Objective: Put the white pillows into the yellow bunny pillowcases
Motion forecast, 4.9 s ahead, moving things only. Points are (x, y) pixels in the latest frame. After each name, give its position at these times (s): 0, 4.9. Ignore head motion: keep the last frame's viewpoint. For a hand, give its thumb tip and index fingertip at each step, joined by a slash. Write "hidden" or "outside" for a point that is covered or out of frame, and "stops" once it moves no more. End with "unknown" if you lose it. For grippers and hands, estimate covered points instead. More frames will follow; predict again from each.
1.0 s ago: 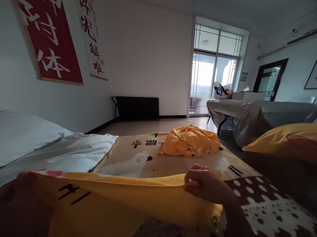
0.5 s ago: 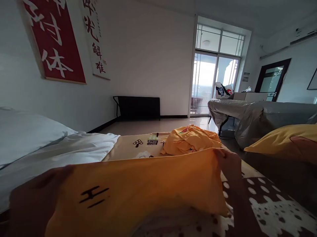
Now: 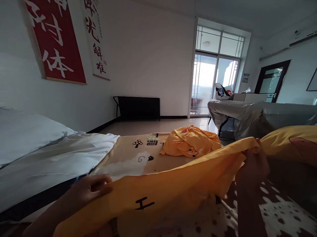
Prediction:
yellow bunny pillowcase: (163, 194) (159, 206)
right hand: (248, 148)/(255, 141) (260, 126)/(268, 102)

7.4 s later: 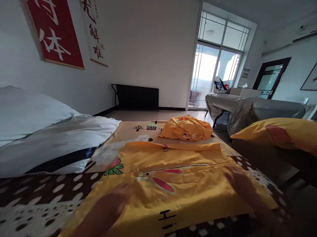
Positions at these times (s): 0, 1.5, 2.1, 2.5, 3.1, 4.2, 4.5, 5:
yellow bunny pillowcase: (171, 184) (178, 181) (173, 175) (173, 173) (172, 171) (176, 171) (173, 172) (175, 178)
right hand: (227, 175)/(222, 170) (183, 196)/(175, 185) (193, 150)/(193, 147) (209, 145)/(210, 142) (161, 148)/(160, 143) (219, 145)/(218, 144) (190, 152)/(188, 149) (216, 160)/(213, 155)

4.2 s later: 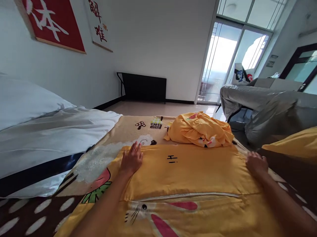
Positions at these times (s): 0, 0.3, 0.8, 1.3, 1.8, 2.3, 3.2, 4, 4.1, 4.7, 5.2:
yellow bunny pillowcase: (186, 192) (183, 196) (186, 207) (186, 208) (184, 218) (187, 213) (185, 214) (185, 217) (185, 216) (185, 216) (183, 223)
left hand: (141, 154)/(142, 145) (172, 167)/(175, 158) (132, 178)/(134, 168) unknown
right hand: (247, 159)/(243, 155) (207, 168)/(203, 161) (247, 185)/(240, 174) (281, 204)/(267, 192) (208, 208)/(202, 202) (206, 194)/(202, 194) (231, 192)/(229, 196) (206, 199)/(204, 199) (203, 199)/(200, 197) (209, 197)/(204, 192) (218, 196)/(215, 181)

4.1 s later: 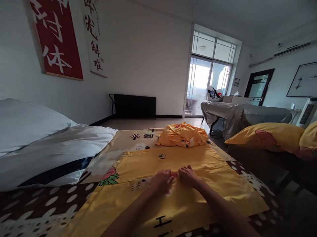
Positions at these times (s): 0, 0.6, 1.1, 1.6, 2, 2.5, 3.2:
left hand: (171, 177)/(170, 178) (169, 174)/(171, 175) outside/(210, 218) (190, 215)/(195, 220) (188, 217)/(194, 223) (183, 209)/(190, 213) unknown
right hand: (182, 175)/(181, 176) (186, 173)/(184, 172) (192, 173)/(192, 166) (184, 190)/(177, 181) (207, 186)/(204, 176) (198, 187)/(192, 180) (223, 178)/(218, 175)

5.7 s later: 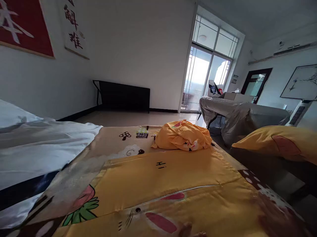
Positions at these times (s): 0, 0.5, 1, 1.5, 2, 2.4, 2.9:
right hand: (261, 218)/(249, 199) (167, 209)/(158, 199) (173, 197)/(170, 191) (177, 181)/(176, 175) (181, 182)/(177, 182) (176, 182)/(174, 186) (175, 185)/(170, 181)

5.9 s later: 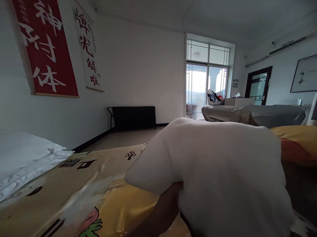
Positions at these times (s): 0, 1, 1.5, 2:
yellow bunny pillowcase: (136, 211) (136, 211) (138, 220) (144, 217)
white pillow with dark stripe: (218, 174) (181, 213) (136, 218) (189, 204)
left hand: (184, 187)/(190, 186) (163, 213)/(174, 203) (161, 209)/(166, 210) (156, 217)/(163, 219)

